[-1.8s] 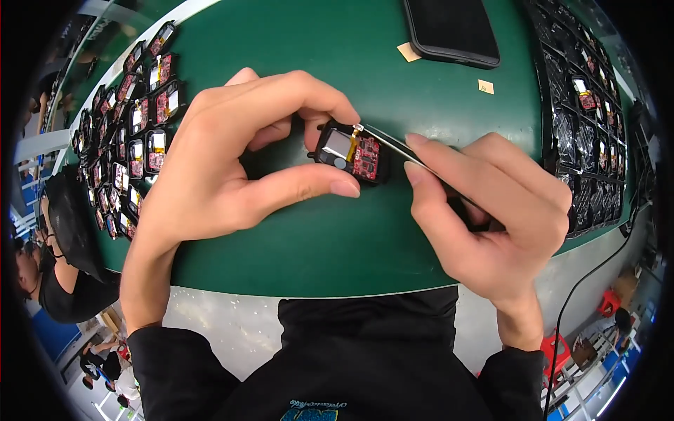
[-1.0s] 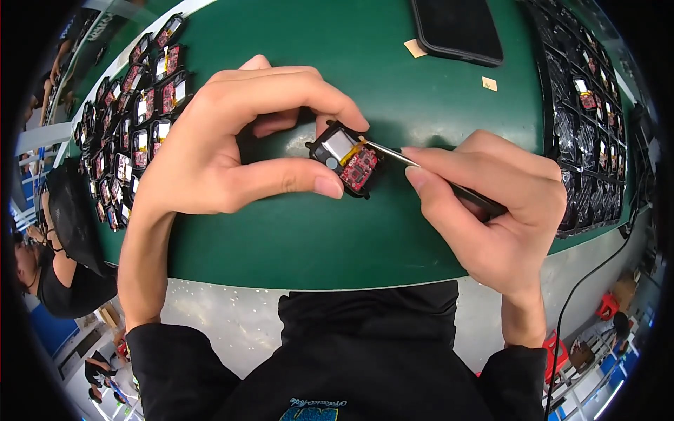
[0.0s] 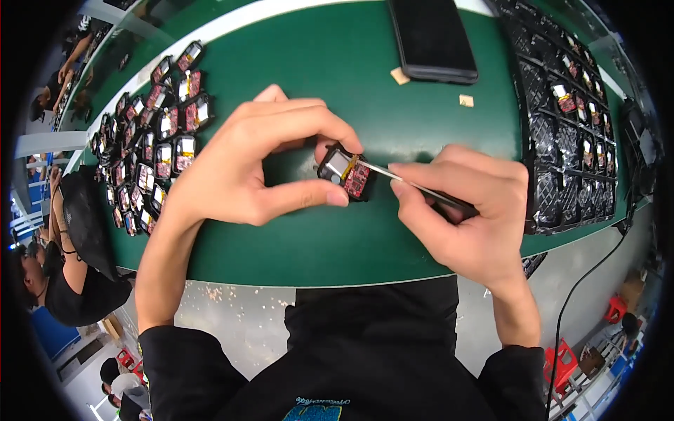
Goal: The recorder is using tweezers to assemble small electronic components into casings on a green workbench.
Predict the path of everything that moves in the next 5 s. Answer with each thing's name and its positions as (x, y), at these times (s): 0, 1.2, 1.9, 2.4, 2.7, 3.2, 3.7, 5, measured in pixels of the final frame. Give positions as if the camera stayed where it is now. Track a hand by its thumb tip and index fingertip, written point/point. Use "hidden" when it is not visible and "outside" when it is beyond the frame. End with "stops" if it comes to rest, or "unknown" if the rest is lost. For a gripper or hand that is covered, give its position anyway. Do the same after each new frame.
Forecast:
metal tweezers: (413, 185) (559, 38) (448, 63) (415, 125) (430, 153) (421, 160) (422, 162) (415, 168)
black watch casing with red circuit board: (348, 173) (571, 44) (556, 31) stops
black watch casing with red circuit board: hidden outside (358, 142) (358, 145) (363, 159) (361, 157) (363, 152) (354, 166)
left hand: (332, 208)/(351, 149) outside (355, 166)/(388, 105) (342, 173)/(364, 103) (347, 195)/(360, 132) (344, 197)/(357, 130) (353, 190)/(356, 129) (338, 209)/(350, 139)
right hand: (408, 187)/(405, 171) (547, 40)/(560, 47) (454, 81)/(443, 64) (419, 139)/(410, 120) (421, 156)/(416, 138) (415, 168)/(412, 154) (422, 164)/(410, 137) (416, 172)/(402, 157)

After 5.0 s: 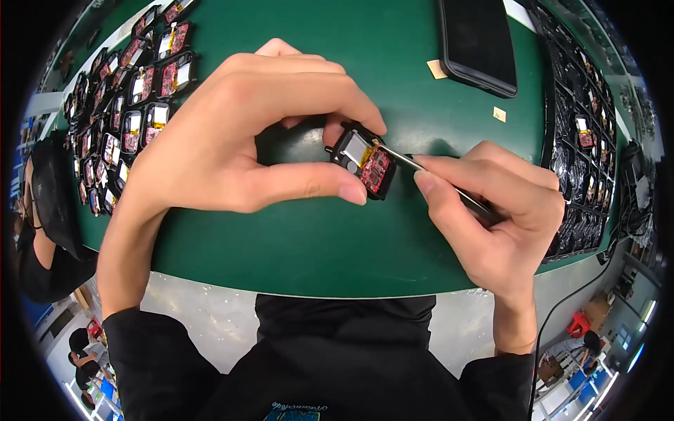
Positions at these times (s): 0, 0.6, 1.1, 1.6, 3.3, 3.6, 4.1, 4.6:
metal tweezers: (434, 177) (435, 179) (435, 179) (444, 124) (481, 104) (441, 136) (428, 170) (426, 166)
black watch casing with red circuit board: (363, 161) (361, 162) (360, 156) (360, 148) (580, 87) stops
black watch casing with red circuit board: hidden hidden hidden hidden (359, 116) (359, 128) (356, 153) (358, 152)
left hand: (339, 210)/(365, 130) (339, 207)/(362, 132) (340, 202)/(370, 134) (335, 190)/(375, 128) (330, 166)/(365, 68) (334, 161)/(355, 95) (334, 194)/(366, 121) (333, 195)/(368, 119)
right hand: (433, 180)/(423, 162) (429, 182)/(426, 165) (426, 180)/(425, 164) (438, 142)/(444, 127) (476, 115)/(472, 87) (432, 142)/(424, 111) (421, 169)/(422, 160) (417, 164)/(417, 152)

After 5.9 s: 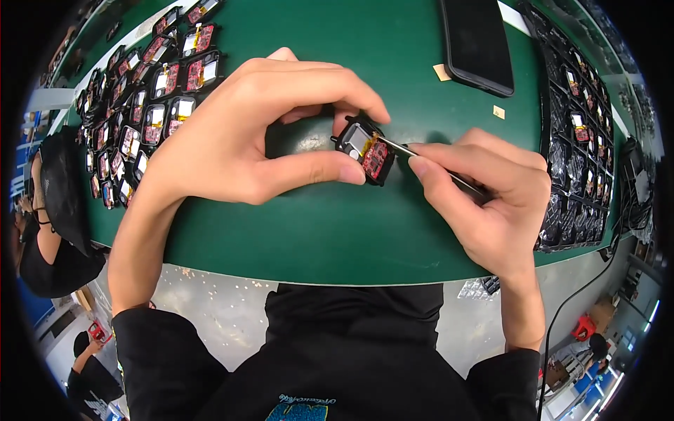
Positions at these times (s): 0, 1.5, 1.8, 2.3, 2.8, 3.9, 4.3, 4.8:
metal tweezers: (431, 165) (399, 167) (464, 180) (581, 168) (538, 151) (417, 149) (413, 144) (406, 139)
black watch casing with red circuit board: (365, 151) (367, 156) (436, 166) (572, 152) hidden hidden hidden hidden
black watch casing with red circuit board: hidden outside outside outside (358, 56) (339, 112) (340, 114) (344, 109)
left hand: (336, 188)/(366, 126) (328, 177)/(396, 103) (326, 42)/(347, 9) outside (395, 123)/(388, 88) (333, 180)/(347, 106) (328, 181)/(343, 100) (333, 167)/(346, 97)
right hand: (422, 167)/(419, 152) (370, 185)/(390, 134) (433, 192)/(460, 151) (563, 158)/(582, 157) (520, 144)/(523, 128) (413, 151)/(408, 136) (407, 148)/(401, 130) (410, 145)/(400, 117)

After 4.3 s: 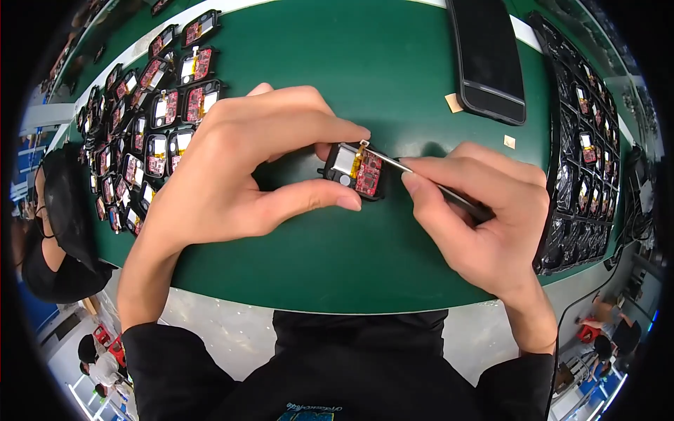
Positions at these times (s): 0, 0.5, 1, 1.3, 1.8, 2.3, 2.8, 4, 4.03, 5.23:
metal tweezers: (423, 180) (418, 175) (429, 183) (428, 188) (428, 187) (426, 188) (427, 189) hidden hidden (595, 199)
black watch casing with red circuit board: (355, 171) (360, 170) (357, 178) (354, 182) (355, 186) (351, 187) (355, 188) (356, 181) (352, 181) (594, 200)
black watch casing with red circuit board: hidden hidden hidden hidden hidden hidden hidden outside outside (494, 168)
left hand: (338, 217)/(353, 133) (344, 202)/(357, 132) (332, 216)/(348, 138) (334, 221)/(349, 145) (335, 229)/(350, 152) (334, 229)/(349, 149) (337, 227)/(346, 155) (316, 171)/(370, 120) (304, 171)/(354, 120) (375, 155)/(425, 141)
right hand: (418, 183)/(413, 165) (420, 179)/(412, 155) (420, 187)/(413, 163) (421, 193)/(414, 173) (422, 191)/(412, 173) (416, 190)/(408, 174) (417, 190)/(406, 174) (369, 198)/(383, 158) (363, 198)/(376, 161) (578, 200)/(588, 197)

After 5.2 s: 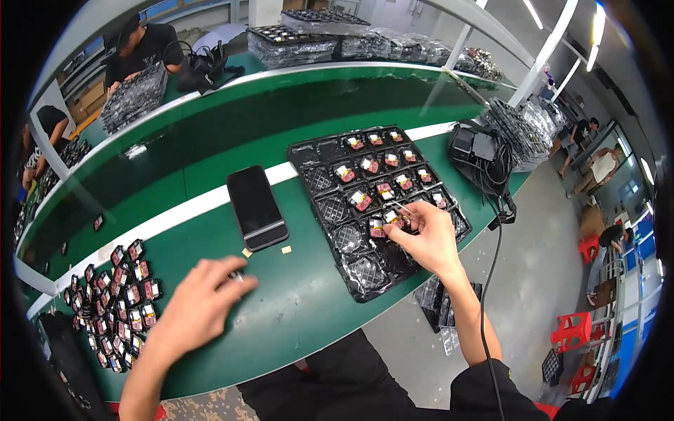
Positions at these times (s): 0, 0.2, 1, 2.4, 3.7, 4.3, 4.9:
metal tweezers: (409, 213) (421, 218) hidden (270, 302) (275, 308) (277, 309) (265, 297)
black watch casing with red circuit board: (235, 278) (234, 300) (225, 310) (223, 306) (226, 311) (226, 312) (233, 309)
left hand: (230, 296)/(245, 279) (251, 323)/(253, 301) (245, 329)/(240, 295) (244, 333)/(236, 294) (243, 341)/(236, 303) (242, 340)/(235, 303) (248, 335)/(242, 301)
right hand: (390, 229)/(405, 216) (409, 227)/(423, 219) (300, 295)/(288, 279) (273, 304)/(259, 294) (275, 310)/(265, 303) (276, 311)/(267, 305) (264, 308)/(261, 294)

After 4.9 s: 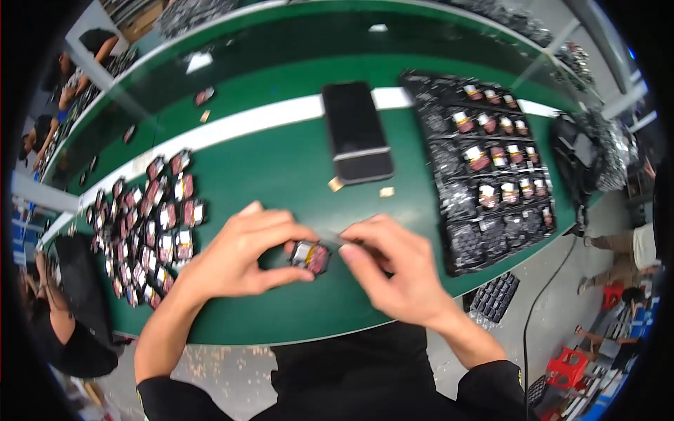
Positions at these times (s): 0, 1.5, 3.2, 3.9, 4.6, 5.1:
metal tweezers: (348, 243) (505, 158) (350, 248) (350, 250) (352, 254) (354, 257)
black watch casing with red circuit board: (204, 96) (279, 138) (292, 246) (292, 250) (293, 256) (293, 258)
left hand: (306, 282)/(311, 240) (262, 154)/(278, 131) (297, 279)/(304, 228) (293, 283)/(297, 232) (293, 281)/(295, 241) (290, 281)/(299, 240)
right hand: (342, 256)/(344, 238) (489, 178)/(501, 162) (347, 250)/(341, 239) (351, 255)/(339, 241) (347, 257)/(338, 247) (350, 258)/(341, 247)

